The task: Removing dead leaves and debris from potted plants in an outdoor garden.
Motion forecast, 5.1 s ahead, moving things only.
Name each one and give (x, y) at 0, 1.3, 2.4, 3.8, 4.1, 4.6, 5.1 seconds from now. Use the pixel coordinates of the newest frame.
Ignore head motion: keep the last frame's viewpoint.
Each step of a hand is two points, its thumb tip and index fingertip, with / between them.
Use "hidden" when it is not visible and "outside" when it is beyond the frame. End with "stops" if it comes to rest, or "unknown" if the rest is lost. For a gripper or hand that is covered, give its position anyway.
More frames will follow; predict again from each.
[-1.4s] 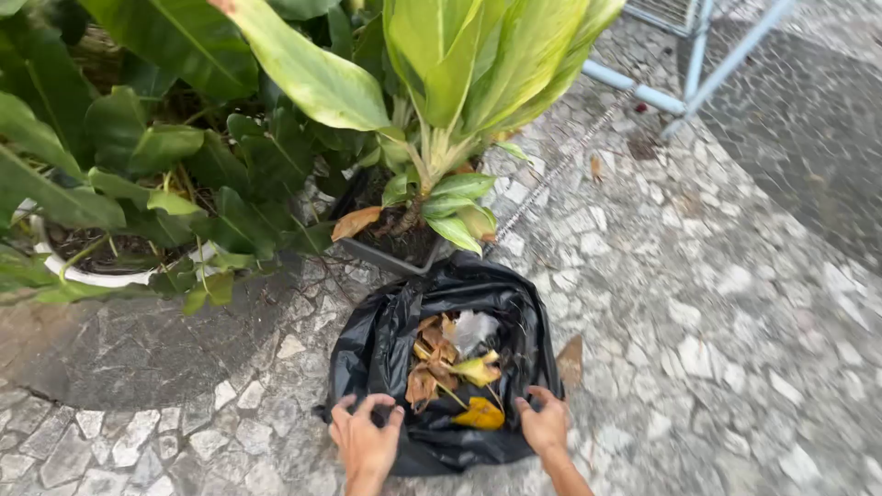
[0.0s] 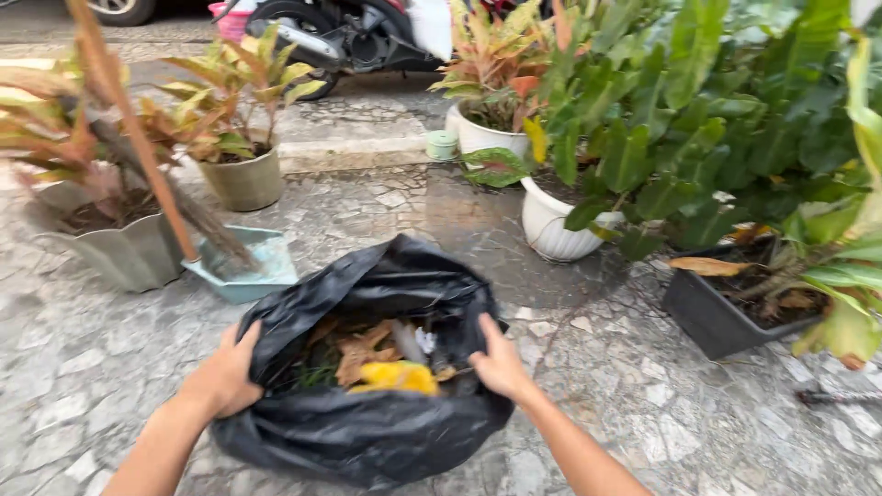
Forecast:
black plastic garbage bag: (365, 365) (418, 327) (299, 408) (411, 329) stops
left hand: (256, 385)/(261, 316) (578, 315)/(576, 309) (309, 385)/(279, 383) (718, 324)/(712, 311) (726, 327)/(695, 319) (697, 336)/(687, 344) outside
right hand: (485, 350)/(493, 311) (646, 343)/(641, 339) (402, 363)/(442, 328) (782, 345)/(775, 337) (777, 349)/(768, 349) (794, 422)/(787, 423) outside

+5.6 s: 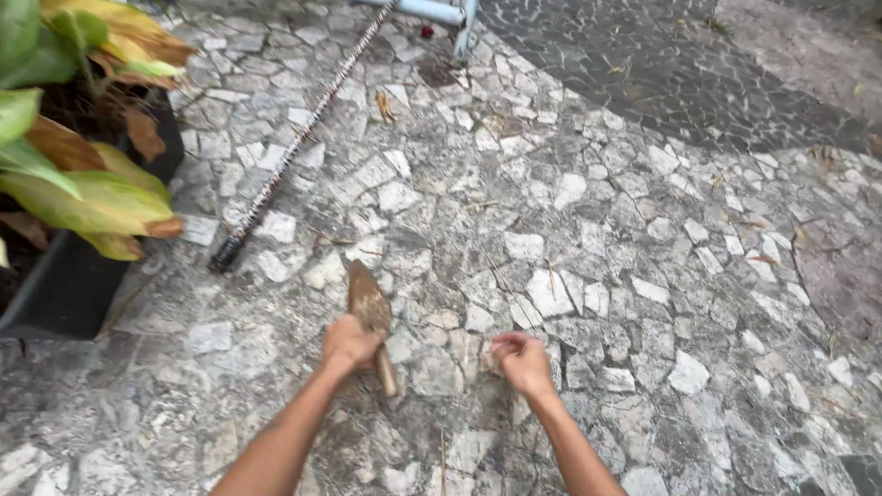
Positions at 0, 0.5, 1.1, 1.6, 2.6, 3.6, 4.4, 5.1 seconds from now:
rusty trowel with wooden handle: (369, 314) (381, 302) (381, 302) (381, 302) (381, 302) (381, 302) (399, 279) (553, 258)
small bunch of thin dry twigs: (507, 287) (559, 280) (501, 294) (481, 316) (344, 450) hidden hidden hidden
left hand: (383, 333)/(370, 341) (443, 299)/(442, 294) (490, 299)/(502, 303) (478, 309)/(479, 300) (332, 427)/(358, 408) outside (390, 336)/(393, 321) (106, 366)/(89, 364)
right hand: (497, 347)/(493, 341) (562, 288)/(571, 288) (523, 313)/(519, 308) (504, 338)/(502, 342) (353, 442)/(356, 439) outside (403, 332)/(399, 333) (488, 276)/(497, 277)

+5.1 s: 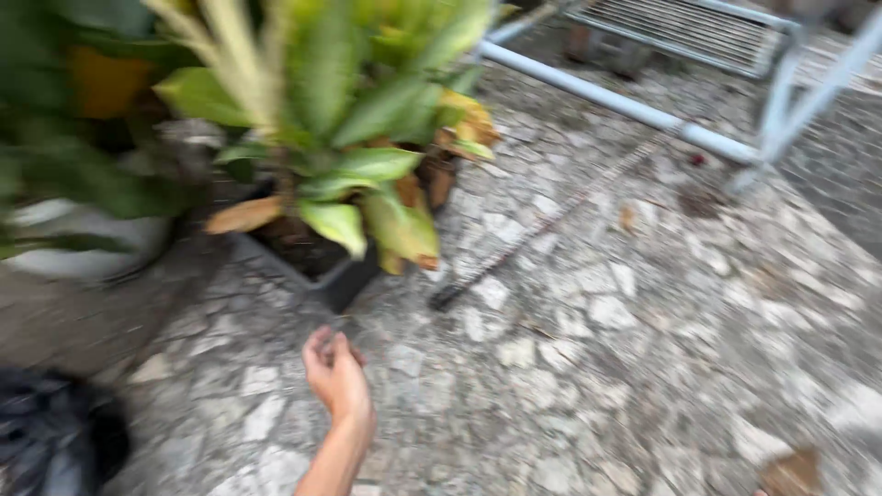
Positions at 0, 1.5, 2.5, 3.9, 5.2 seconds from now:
black rectangular planter with leafy plant: (324, 241) (334, 339) (405, 471) (516, 459) outside
rusty trowel with wooden handle: (791, 477) hidden outside hidden hidden
left hand: (340, 336)/(331, 328) (340, 423)/(305, 424) outside outside outside/(305, 489)
right hand: (678, 443)/(688, 451) (368, 417)/(378, 406) outside outside/(748, 478) outside

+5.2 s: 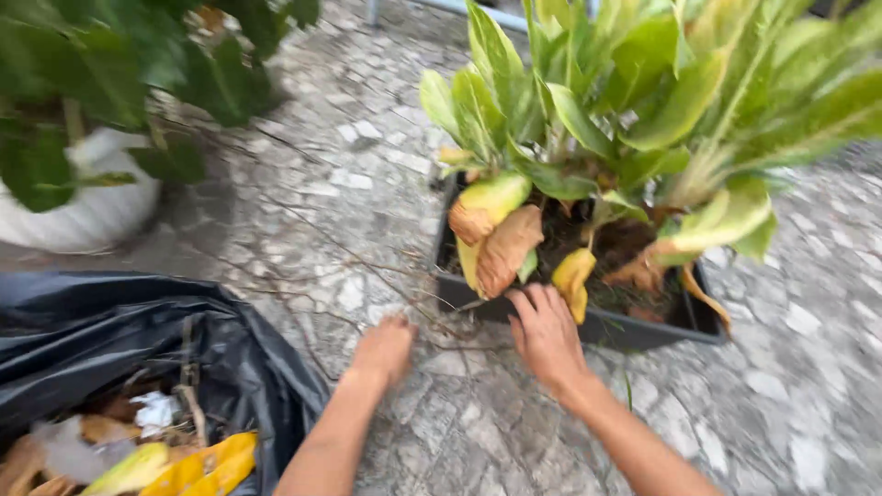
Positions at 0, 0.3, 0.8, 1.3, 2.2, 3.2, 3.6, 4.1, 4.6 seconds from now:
long dry vine strands: (372, 282) (372, 282) (337, 283) (282, 267) (317, 246) stops
left hand: (396, 354)/(410, 330) (425, 342)/(446, 322) (420, 320)/(435, 307) (320, 288)/(324, 288) (355, 235)/(349, 221) (502, 202)/(492, 182) (540, 213)/(540, 199) (507, 191)/(521, 185) (499, 195)/(515, 193)
right hand: (516, 320)/(514, 294) (488, 304)/(508, 281) (510, 291)/(508, 264) (495, 287)/(507, 262) (488, 299)/(510, 295) (548, 377)/(547, 374) (574, 257)/(576, 234) (572, 168)/(592, 137) (609, 164)/(601, 166)

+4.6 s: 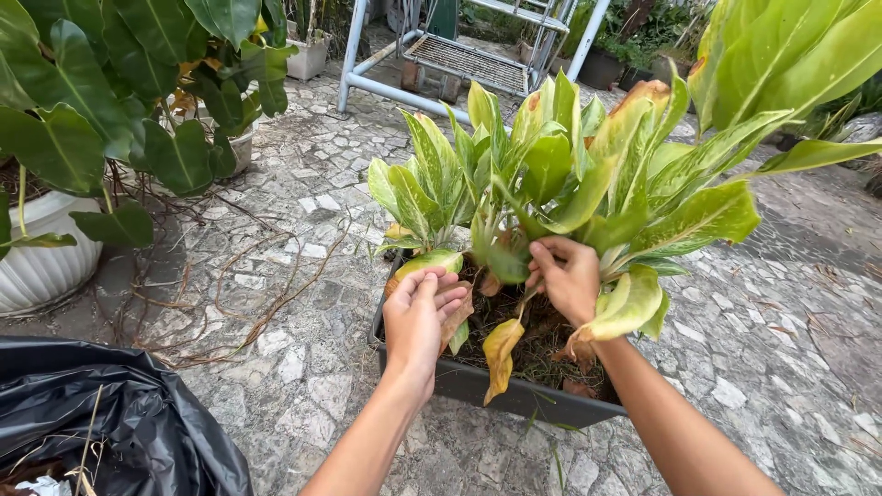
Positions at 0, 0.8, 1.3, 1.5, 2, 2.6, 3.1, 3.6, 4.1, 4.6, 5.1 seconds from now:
small dry brown leaf scrap: (532, 289) (449, 270) hidden hidden hidden hidden hidden hidden hidden hidden hidden
large dried brown leaf: (456, 314) (456, 314) (456, 314) (456, 314) (456, 314) (457, 334) (458, 350) (448, 365) (449, 342) (445, 366) (298, 427)
left hand: (429, 275)/(446, 273) (437, 277)/(429, 253) outside outside (461, 348)/(454, 321) (446, 291)/(449, 282) (481, 276)/(467, 268) (470, 250)/(472, 245) (470, 250)/(461, 243) (462, 246)/(454, 239) (347, 268)/(351, 268)
right hand: (533, 249)/(528, 250) (480, 282)/(472, 269) (116, 495)/(97, 457) outside/(128, 469) (476, 351)/(471, 345) (470, 278)/(460, 266) (512, 274)/(517, 243) (492, 260)/(479, 260) (478, 276)/(470, 275) (477, 302)/(467, 285) (361, 313)/(353, 316)

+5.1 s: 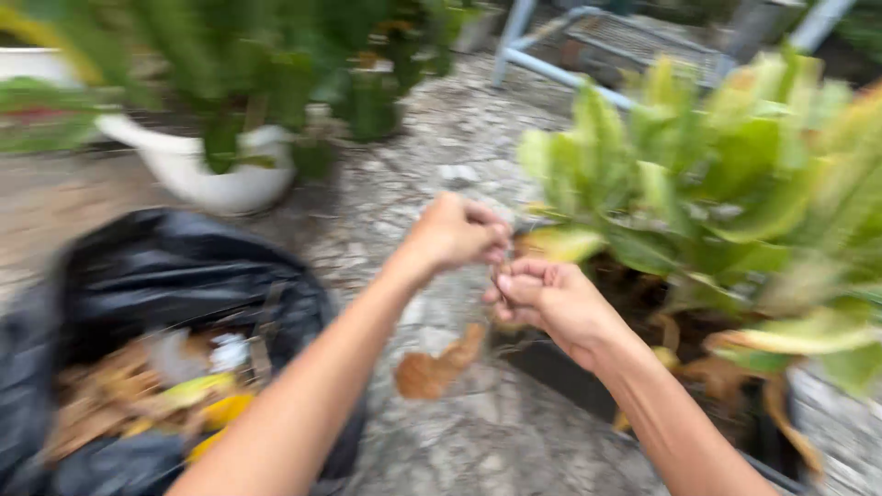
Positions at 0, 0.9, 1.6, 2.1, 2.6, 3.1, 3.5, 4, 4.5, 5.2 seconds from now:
large dried brown leaf: (438, 366) (168, 392) (168, 392) (168, 392) (168, 392) (168, 392) hidden hidden hidden hidden
wilted yellow leaf with stalk: (661, 361) (661, 361) (653, 386) (624, 383) (598, 407) (449, 365) (194, 382) (194, 382) hidden hidden
left hand: (499, 235)/(502, 237) (498, 277)/(505, 278) (686, 333)/(662, 323) (662, 319)/(654, 321) (640, 362)/(638, 366) (463, 270)/(465, 272) (183, 303)/(161, 305) (537, 315)/(540, 318) (760, 333)/(723, 334) (736, 298)/(725, 309)
right hand: (505, 281)/(496, 283) (516, 274)/(506, 279) (706, 349)/(693, 332) (672, 298)/(674, 306) (665, 297)/(669, 311) (457, 318)/(448, 313) (264, 309)/(265, 316) (586, 363)/(575, 365) (776, 342)/(763, 343) (809, 337)/(764, 328)

